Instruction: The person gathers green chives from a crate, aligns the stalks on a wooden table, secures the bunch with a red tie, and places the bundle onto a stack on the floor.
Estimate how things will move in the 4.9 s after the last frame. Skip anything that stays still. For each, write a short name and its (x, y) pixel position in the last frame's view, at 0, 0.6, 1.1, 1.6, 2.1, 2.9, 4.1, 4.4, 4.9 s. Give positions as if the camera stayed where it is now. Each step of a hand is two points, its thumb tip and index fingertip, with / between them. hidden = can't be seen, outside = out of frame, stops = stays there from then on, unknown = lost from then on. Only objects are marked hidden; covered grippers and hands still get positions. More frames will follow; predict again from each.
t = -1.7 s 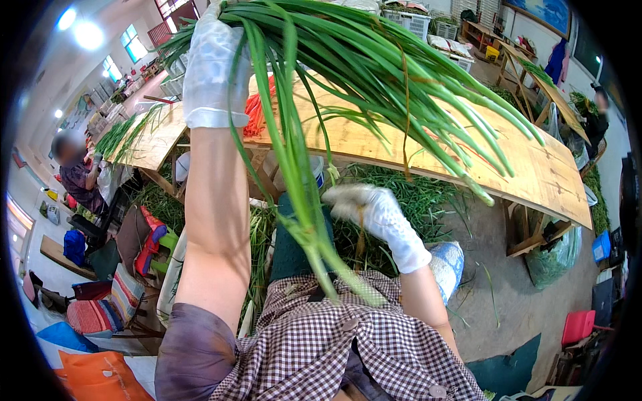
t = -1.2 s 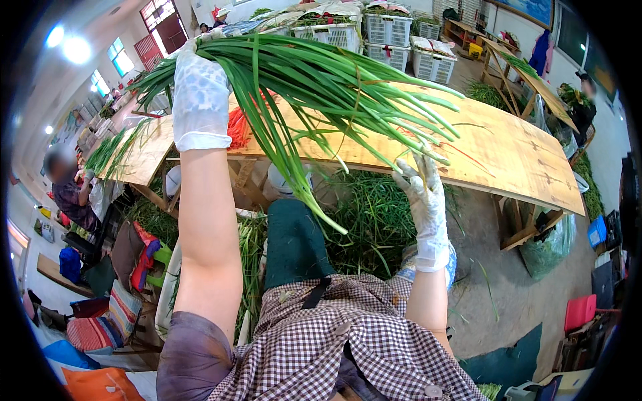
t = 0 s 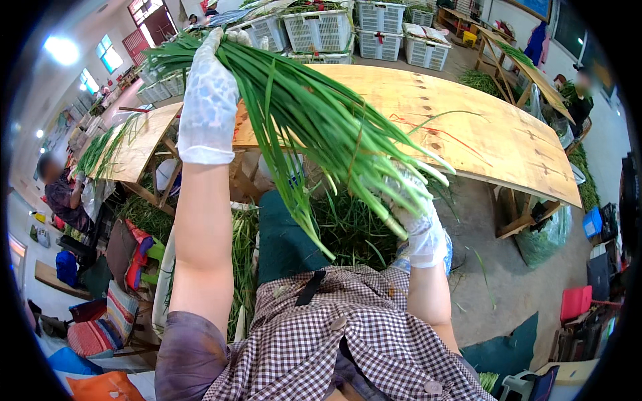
large bunch of green chives: (301, 112) (247, 126) (252, 107) (227, 107) (276, 111) (343, 90) stops
small bunch of sorted green chives: hidden hidden hidden hidden hidden hidden (360, 166) (358, 149) (259, 68)
single wilted chive leaf: (429, 119) (429, 119) (442, 112) (444, 103) hidden hidden hidden hidden hidden
left hand: (213, 28)/(221, 30) (145, 62)/(152, 70) (150, 51)/(158, 53) (102, 62)/(104, 79) outside (293, 157)/(293, 160) (346, 158)/(358, 156) (338, 202)/(307, 125) (256, 37)/(272, 36)
right hand: (393, 181)/(380, 163) (455, 140)/(456, 131) (433, 137)/(441, 138) (450, 135)/(450, 132) (424, 140)/(420, 117) (344, 155)/(335, 128) (356, 162)/(359, 160) (372, 101)/(359, 107) (342, 91)/(346, 66)

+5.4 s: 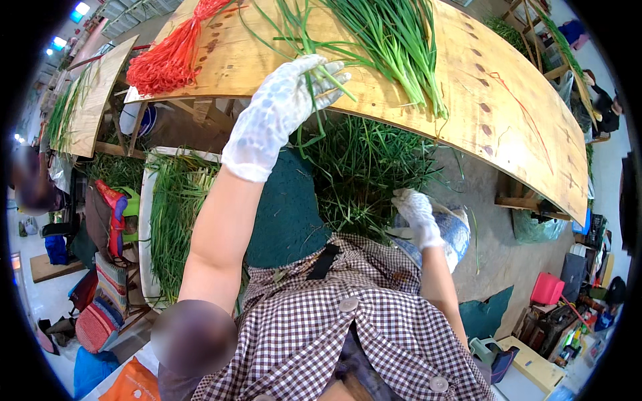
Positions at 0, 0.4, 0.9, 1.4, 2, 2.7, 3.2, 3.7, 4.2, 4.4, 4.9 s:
small bunch of sorted green chives: (303, 42) (287, 66) (286, 69) (335, 76) (347, 66) (157, 141) (104, 158) (132, 186) (171, 189) (184, 181) (229, 153)
left hand: (312, 59)/(325, 61) (278, 81)/(297, 79) (280, 75)/(286, 74) (349, 121)/(364, 128) (337, 38)/(326, 45) (135, 143)/(159, 110) (113, 157)/(119, 168) (141, 185)/(151, 182) (195, 211)/(187, 178) (204, 217)/(223, 212) (243, 197)/(268, 188)
right hand: (395, 200)/(397, 195) (350, 195)/(345, 198) (347, 219)/(353, 215) (403, 168)/(404, 161) (412, 118)/(413, 117) (380, 214)/(382, 212) (244, 153)/(252, 146) (250, 168)/(255, 159) (146, 150)/(151, 136) (144, 120)/(151, 107) (266, 53)/(272, 42)

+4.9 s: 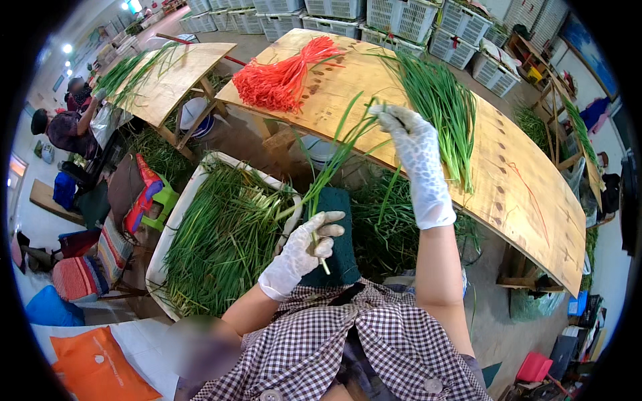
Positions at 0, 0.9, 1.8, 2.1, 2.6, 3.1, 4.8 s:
small bunch of sorted green chives: (326, 175) (376, 190) (373, 131) (376, 145) (378, 159) (365, 137) (394, 151)
left hand: (318, 214)/(339, 215) (367, 236)/(382, 225) (403, 155)/(408, 162) (401, 182)/(404, 181) (388, 173)/(390, 167) (388, 156)/(385, 166) (414, 196)/(418, 187)
right hand: (381, 117)/(384, 110) (396, 113)/(399, 109) (436, 199)/(440, 196) (421, 210)/(418, 205) (424, 202)/(431, 192) (453, 160)/(461, 165) (418, 217)/(408, 214)

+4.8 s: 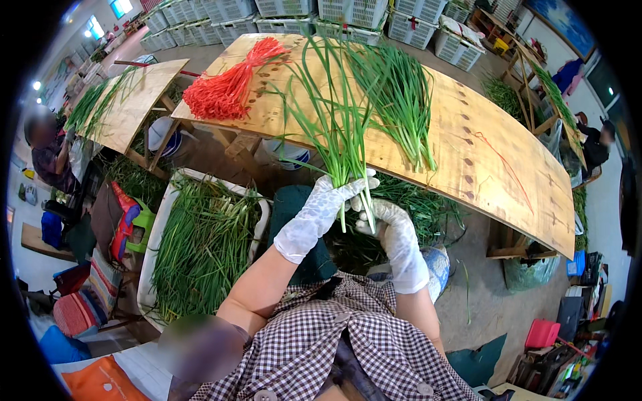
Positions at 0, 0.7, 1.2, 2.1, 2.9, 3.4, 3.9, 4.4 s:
small bunch of sorted green chives: (339, 140) (318, 128) (321, 137) (321, 141) (325, 137) (307, 128) (327, 135) (328, 133)
left hand: (364, 183)/(369, 173) (343, 153)/(342, 163) (364, 179)/(348, 174) (363, 177)/(345, 174) (357, 182)/(346, 175) (351, 170)/(337, 164) (359, 185)/(349, 176) (364, 183)/(350, 173)
right hand: (375, 203)/(365, 202) (416, 159)/(430, 164) (369, 196)/(370, 192) (374, 203)/(373, 197) (360, 193)/(361, 190) (377, 209)/(377, 201) (367, 209)/(351, 208) (372, 204)/(364, 201)

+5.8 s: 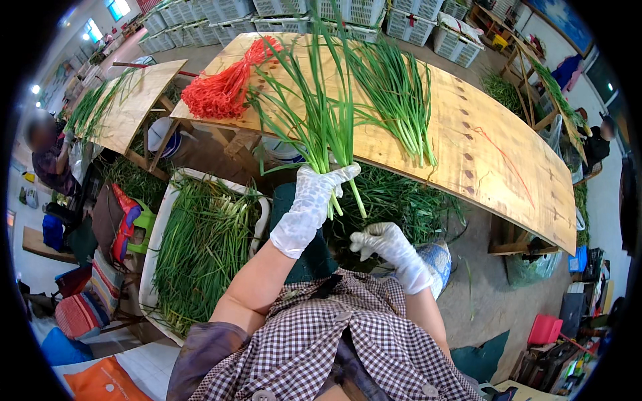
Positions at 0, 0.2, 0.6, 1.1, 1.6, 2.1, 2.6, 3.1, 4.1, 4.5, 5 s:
small bunch of sorted green chives: (321, 122) (317, 126) (327, 136) (332, 140) (334, 141) (324, 125) (320, 124) (300, 118) (309, 128) (303, 122) (293, 107)
left hand: (356, 169)/(343, 162) (357, 170)/(345, 162) (364, 177)/(352, 171) (366, 179)/(360, 175) (360, 176)/(358, 174) (353, 160)/(353, 156) (348, 163)/(344, 166) (325, 143)/(325, 158) (349, 161)/(337, 161) (343, 155)/(333, 132) (319, 116)/(320, 123)
right hand: (361, 228)/(360, 231) (362, 215)/(375, 194) (374, 199)/(366, 197) (366, 196)/(366, 192) (369, 190)/(367, 191) (377, 210)/(376, 199) (413, 133)/(423, 138) (440, 112)/(440, 119) (381, 224)/(386, 222) (362, 169)/(367, 175) (388, 156)/(378, 163)

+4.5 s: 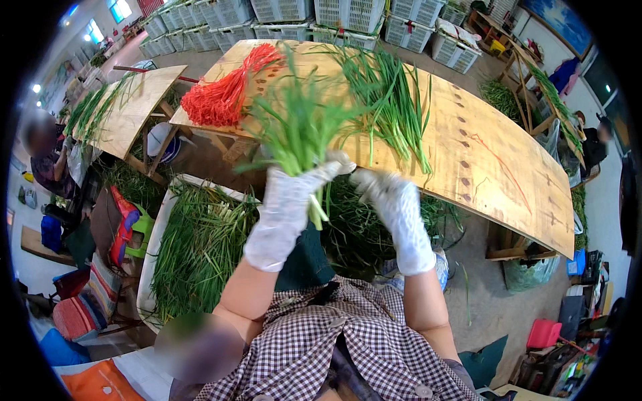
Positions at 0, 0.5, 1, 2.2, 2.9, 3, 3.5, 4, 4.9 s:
small bunch of sorted green chives: (299, 132) (288, 116) (328, 150) (313, 144) (299, 118) (281, 91) (305, 115) (307, 126) (324, 148)
left hand: (339, 165)/(329, 141) (315, 125)/(316, 133) (364, 192)/(351, 187) (341, 176)/(337, 172) (338, 147)/(340, 146) (311, 107)/(325, 123) (332, 141)/(331, 146) (331, 155)/(331, 156) (350, 186)/(342, 183)
right hand: (358, 178)/(363, 183) (384, 164)/(374, 171) (365, 211)/(364, 204) (362, 212)/(359, 210) (372, 257)/(380, 256) (389, 207)/(393, 211) (424, 122)/(423, 133) (401, 181)/(387, 176) (356, 211)/(349, 208)

